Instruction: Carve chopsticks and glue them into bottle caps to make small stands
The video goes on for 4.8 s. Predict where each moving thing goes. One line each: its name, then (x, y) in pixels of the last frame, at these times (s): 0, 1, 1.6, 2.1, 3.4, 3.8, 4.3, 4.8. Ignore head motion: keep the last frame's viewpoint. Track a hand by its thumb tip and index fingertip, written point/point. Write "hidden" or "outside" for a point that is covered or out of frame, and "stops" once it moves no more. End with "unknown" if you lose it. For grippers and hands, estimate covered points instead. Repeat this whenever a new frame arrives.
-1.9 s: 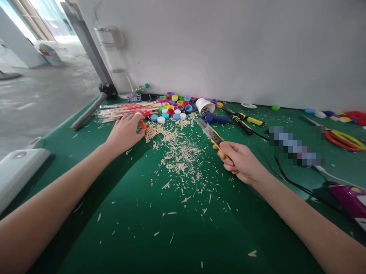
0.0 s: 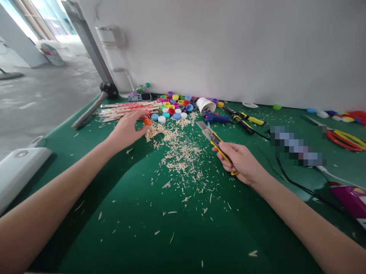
yellow and black utility knife: (216, 142) (216, 147) (217, 142) (218, 140) (233, 146) (229, 148) (228, 139) (230, 137)
orange craft piece with bottle caps: (146, 121) (136, 114) (134, 112) hidden (135, 113) stops
left hand: (148, 126)/(150, 114) (138, 118)/(138, 104) (132, 110)/(124, 98) unknown
right hand: (218, 142)/(215, 152) (218, 144)/(217, 155) (217, 144)/(219, 152) (219, 141)/(218, 152) (234, 134)/(223, 136) (223, 149)/(218, 141) (227, 143)/(221, 130) (231, 136)/(227, 136)

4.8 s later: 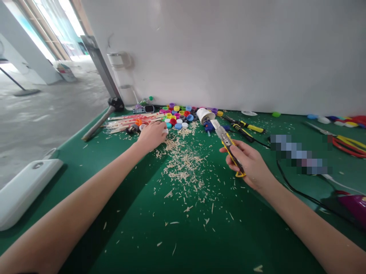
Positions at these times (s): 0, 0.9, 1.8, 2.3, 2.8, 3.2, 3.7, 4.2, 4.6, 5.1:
yellow and black utility knife: (228, 147) (222, 151) (221, 150) (217, 154) (222, 160) stops
white bottle cap: (166, 131) (173, 137) (190, 164) stops
blue hot glue gun: (210, 126) (210, 126) (210, 126) (210, 126) (210, 126) (213, 127) (211, 126) (220, 130) (248, 138) (208, 136)
left hand: (166, 132)/(166, 131) (173, 140)/(173, 136) (193, 169)/(194, 165) (192, 171)/(193, 166) (191, 168)/(194, 160) (193, 166)/(193, 153) (191, 130)/(201, 125) (204, 118)/(212, 114) (197, 117)/(206, 108) (203, 129)/(212, 120)
right hand: (228, 146)/(225, 146) (221, 151)/(221, 160) (221, 152)/(219, 158) (217, 157)/(217, 161) (228, 141)/(224, 141) (217, 133)/(213, 124) (217, 130)/(211, 121) (225, 134)/(217, 126) (237, 153)/(241, 151) (204, 151)/(216, 154)

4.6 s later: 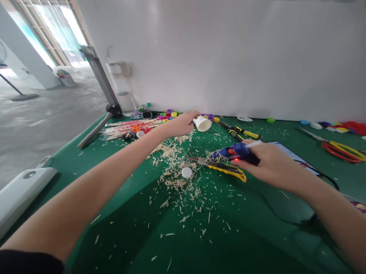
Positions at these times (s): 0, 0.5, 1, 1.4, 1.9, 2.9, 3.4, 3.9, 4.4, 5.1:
blue hot glue gun: (237, 152) (204, 152) (201, 153) (200, 153) (199, 154) (199, 156) (197, 156) stops
left hand: (193, 125)/(202, 116) (198, 139)/(206, 129) (200, 134)/(212, 130) (202, 137)/(213, 134) (201, 138)/(208, 138) (199, 140)/(207, 140) (199, 142)/(205, 140) (198, 140)/(203, 141) (195, 138)/(200, 139) (195, 139)/(200, 140)
right hand: (232, 161)/(236, 159) (199, 160)/(212, 162) (198, 160)/(209, 160) (198, 160)/(209, 159) (197, 161)/(208, 159) (196, 161)/(208, 160) stops

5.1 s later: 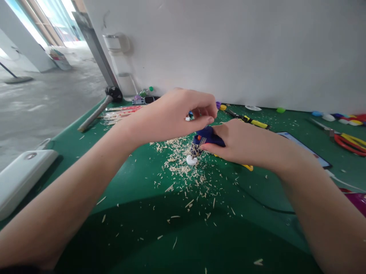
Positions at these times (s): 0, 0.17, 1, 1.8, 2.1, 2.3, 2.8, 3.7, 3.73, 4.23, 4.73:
white bottle cap: (192, 160) (192, 160) (192, 160) (190, 155) (189, 155) (187, 156) (188, 149) (184, 141) (183, 142) (182, 140) (176, 135)
blue hot glue gun: (207, 138) (207, 137) (207, 138) (214, 131) (214, 130) (221, 122) (268, 95) (223, 121) (222, 121) (215, 118) (214, 115)
left hand: (208, 120)/(212, 122) (208, 120)/(212, 122) (179, 145)/(198, 117) (193, 163)/(187, 155) (191, 160)/(185, 156) (189, 161)/(186, 157) (191, 156)/(189, 147) (189, 150)/(185, 139) (189, 150)/(185, 139) (184, 146)/(183, 139) (177, 139)/(180, 131)
right hand: (203, 145)/(215, 148) (204, 146)/(215, 148) (201, 148)/(218, 150) (208, 140)/(232, 147) (208, 141)/(229, 147) (214, 134)/(233, 139) (248, 111)/(265, 111) (227, 124)/(224, 120) (226, 124)/(223, 120) (221, 120)/(218, 116) (215, 121)/(213, 113)

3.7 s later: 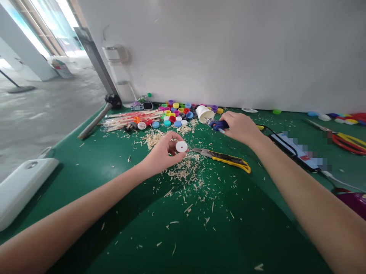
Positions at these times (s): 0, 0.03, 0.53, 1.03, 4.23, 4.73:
yellow and black utility knife: (222, 158) (222, 158) (222, 158) (222, 158) (230, 148) (230, 152)
white bottle cap: (181, 146) (181, 147) (179, 145) (174, 139) (168, 143) (168, 143)
blue hot glue gun: (220, 125) (219, 125) (212, 122) (211, 119) (213, 124) (213, 124)
left hand: (187, 155)/(182, 144) (186, 154)/(182, 144) (182, 150)/(181, 144) (175, 144)/(177, 136) (155, 167)/(174, 152) (159, 171)/(173, 159)
right hand: (223, 128)/(221, 124) (223, 128)/(220, 123) (218, 124)/(215, 120) (212, 125)/(210, 116) (223, 150)/(233, 159) (218, 156)/(233, 161)

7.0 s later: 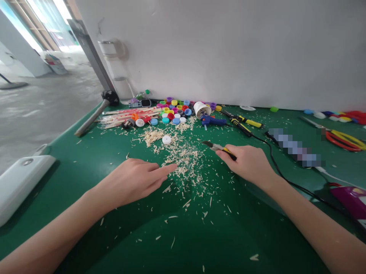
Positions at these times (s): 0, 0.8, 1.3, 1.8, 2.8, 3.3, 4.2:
yellow and black utility knife: (226, 152) (226, 151) (227, 150) (226, 152) (227, 150) (226, 150) (208, 149)
left hand: (163, 177)/(176, 167) (163, 180)/(177, 170) (163, 180)/(176, 170) (164, 181)/(177, 171) (164, 181)/(176, 170) (164, 182)/(176, 171) (203, 137)/(204, 141)
right hand: (217, 154)/(232, 161) (218, 153)/(232, 161) (219, 150)/(232, 159) (217, 156)/(231, 159) (223, 151)/(232, 159) (220, 152)/(232, 159) (215, 153)/(207, 153)

